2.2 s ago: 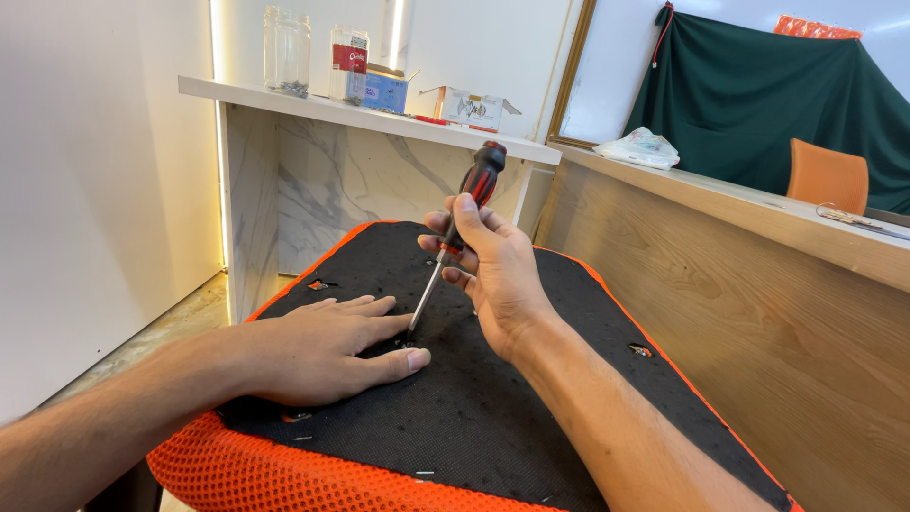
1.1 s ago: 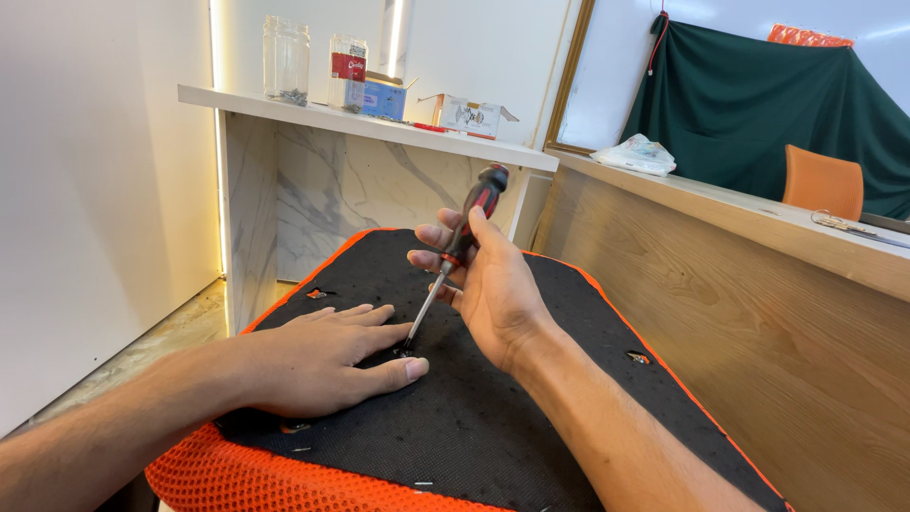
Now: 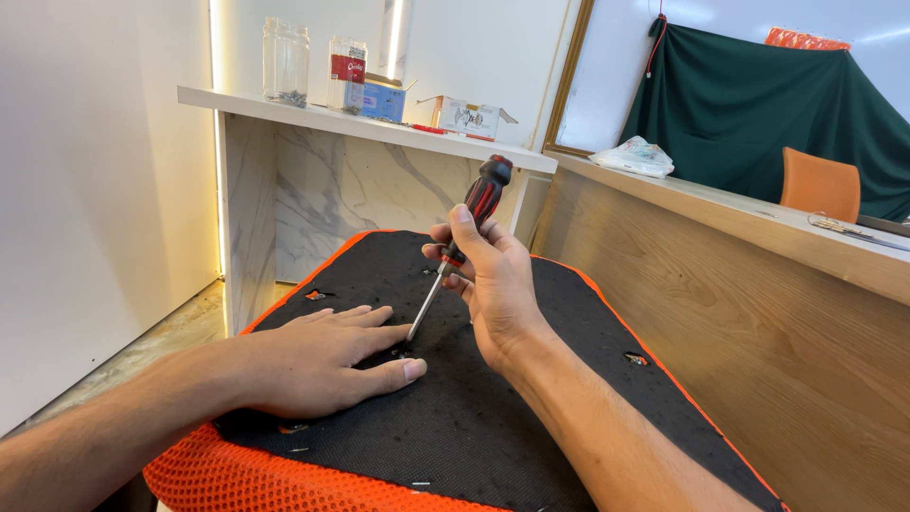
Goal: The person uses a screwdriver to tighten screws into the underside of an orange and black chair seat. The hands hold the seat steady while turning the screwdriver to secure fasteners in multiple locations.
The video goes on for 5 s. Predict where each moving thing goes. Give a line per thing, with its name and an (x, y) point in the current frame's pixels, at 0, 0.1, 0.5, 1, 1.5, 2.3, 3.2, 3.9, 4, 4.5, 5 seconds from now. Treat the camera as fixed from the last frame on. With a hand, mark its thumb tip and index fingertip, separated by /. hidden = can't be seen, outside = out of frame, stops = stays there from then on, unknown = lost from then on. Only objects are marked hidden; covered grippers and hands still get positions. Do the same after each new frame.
red and black screwdriver: (464, 239) (473, 249) (464, 239) (471, 249) (462, 245) (473, 251) (458, 246) (476, 255) (460, 258) (464, 247) (463, 244)
left hand: (413, 371)/(402, 331) (413, 370)/(405, 330) (414, 372)/(401, 332) (413, 372)/(407, 331) (413, 370)/(401, 333) (412, 370)/(404, 331) (413, 372)/(400, 333) (412, 372)/(402, 332) (413, 373)/(399, 332) (409, 358)/(408, 335) (402, 351)/(397, 343)
right hand: (467, 206)/(447, 226) (475, 210)/(455, 226) (463, 206)/(449, 226) (469, 211)/(451, 230) (478, 212)/(440, 226) (468, 218)/(456, 224) (480, 212)/(443, 225) (470, 216)/(457, 228) (484, 212)/(448, 231) stops

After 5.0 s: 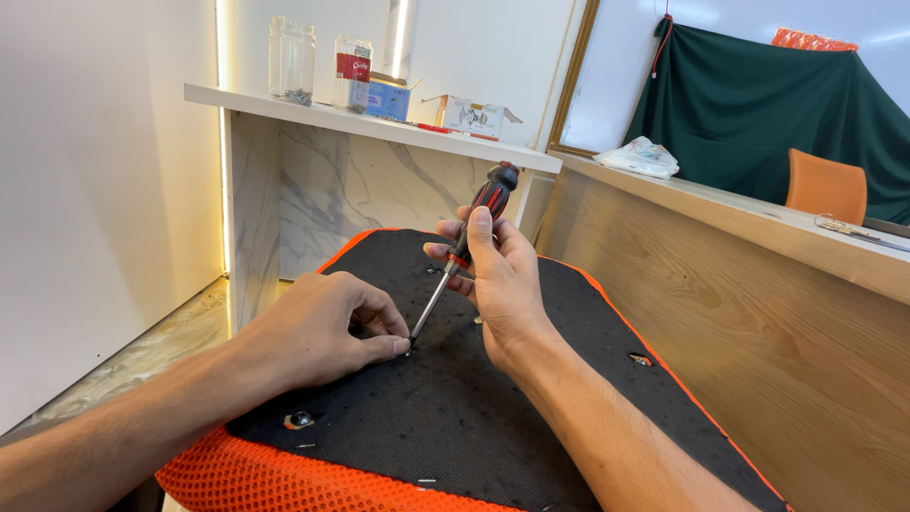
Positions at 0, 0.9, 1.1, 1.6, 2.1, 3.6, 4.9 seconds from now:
right hand: (484, 208)/(459, 215) (465, 205)/(444, 223) (485, 207)/(441, 211) (493, 205)/(442, 212) (489, 203)/(442, 204) (453, 214)/(449, 224) (471, 209)/(459, 221)

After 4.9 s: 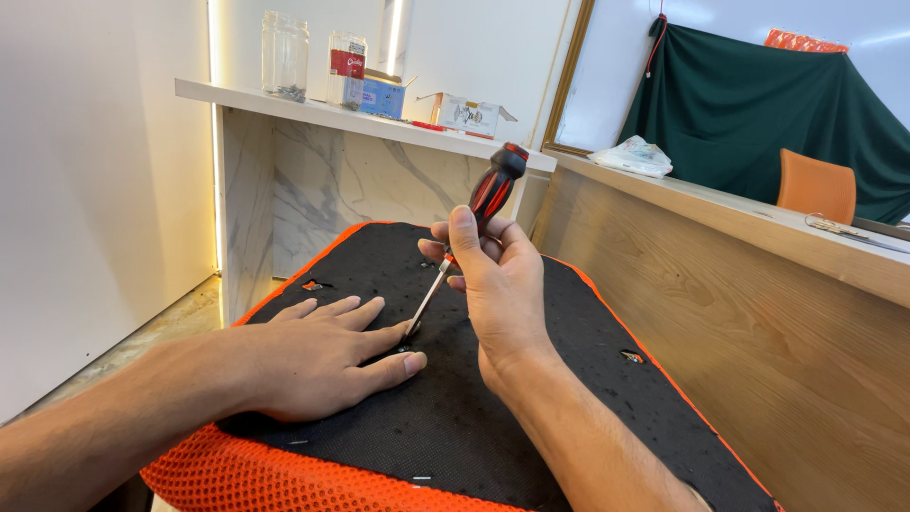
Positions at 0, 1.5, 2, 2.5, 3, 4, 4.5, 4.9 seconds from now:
red and black screwdriver: (466, 230) (476, 247) (470, 239) (459, 237) (480, 254) (453, 233) stops
right hand: (465, 209)/(453, 221) (508, 214)/(464, 214) (487, 210)/(457, 208) (483, 220)/(451, 223) (478, 225)/(460, 232) (465, 210)/(436, 209) (455, 209)/(448, 226) (460, 208)/(446, 221)

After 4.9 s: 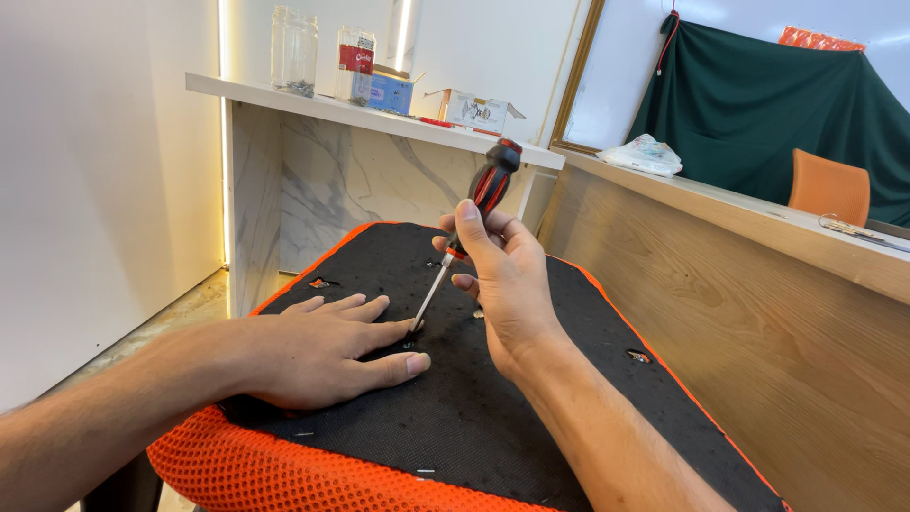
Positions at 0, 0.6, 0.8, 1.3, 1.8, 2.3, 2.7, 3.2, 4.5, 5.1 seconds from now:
red and black screwdriver: (468, 229) (474, 241) (474, 231) (484, 246) (470, 240) (466, 231) (467, 228) (472, 232) (487, 262) (476, 243)
right hand: (472, 204)/(458, 217) (499, 207)/(463, 210) (471, 200)/(463, 217) (479, 214)/(467, 218) (496, 205)/(461, 220) (486, 201)/(456, 206) (482, 200)/(451, 208) (473, 202)/(459, 213) (503, 214)/(478, 230) (495, 216)/(471, 221)

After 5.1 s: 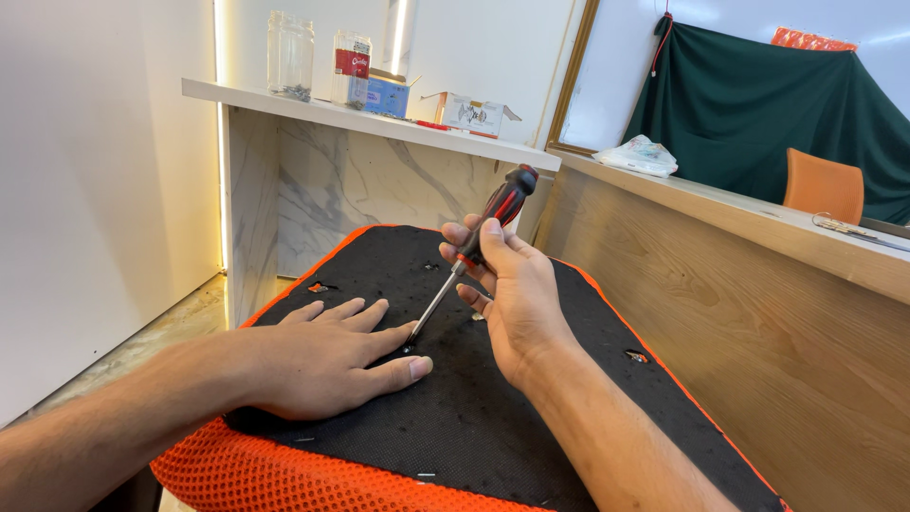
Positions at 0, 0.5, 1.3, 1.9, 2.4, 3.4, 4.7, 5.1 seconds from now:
red and black screwdriver: (475, 245) (485, 246) (467, 243) (490, 262) (482, 256) (462, 240) (460, 232) (474, 240)
left hand: (417, 368)/(407, 326) (416, 369)/(405, 326) (417, 369)/(404, 332) (413, 359)/(413, 340) (410, 351)/(405, 341) (407, 355)/(401, 344) (421, 345)/(406, 331) (424, 344)/(411, 329)
right hand: (494, 218)/(470, 222) (481, 218)/(470, 235) (469, 220)/(468, 226) (490, 229)/(478, 237) (472, 244)/(484, 224) (438, 247)/(456, 218) (473, 207)/(436, 210) (503, 204)/(462, 208)

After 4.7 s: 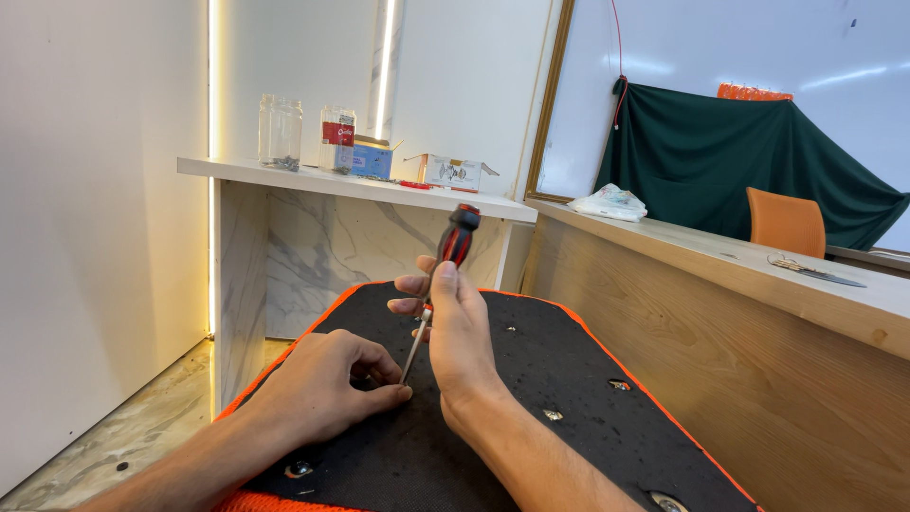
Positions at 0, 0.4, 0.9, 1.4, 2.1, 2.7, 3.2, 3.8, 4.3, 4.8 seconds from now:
red and black screwdriver: (441, 284) (454, 291) (472, 294) (472, 313) (440, 307) (459, 317) (445, 309) (448, 310) (456, 316) (446, 310)
left hand: (409, 394)/(395, 381) (412, 393)/(400, 378) (417, 395)/(406, 380) (410, 403)/(401, 394) (408, 413)/(402, 399) (406, 410)/(403, 391) (408, 410)/(403, 391) (402, 413)/(403, 391) (403, 410)/(401, 395) (402, 412)/(400, 398)
right hand: (450, 263)/(418, 265) (478, 258)/(442, 262) (493, 268)/(460, 261) (496, 283)/(466, 284) (444, 287)/(430, 290) (464, 290)/(444, 298) (455, 286)/(428, 290) (440, 287)/(434, 298) (453, 293)/(435, 298) (472, 286)/(437, 284)

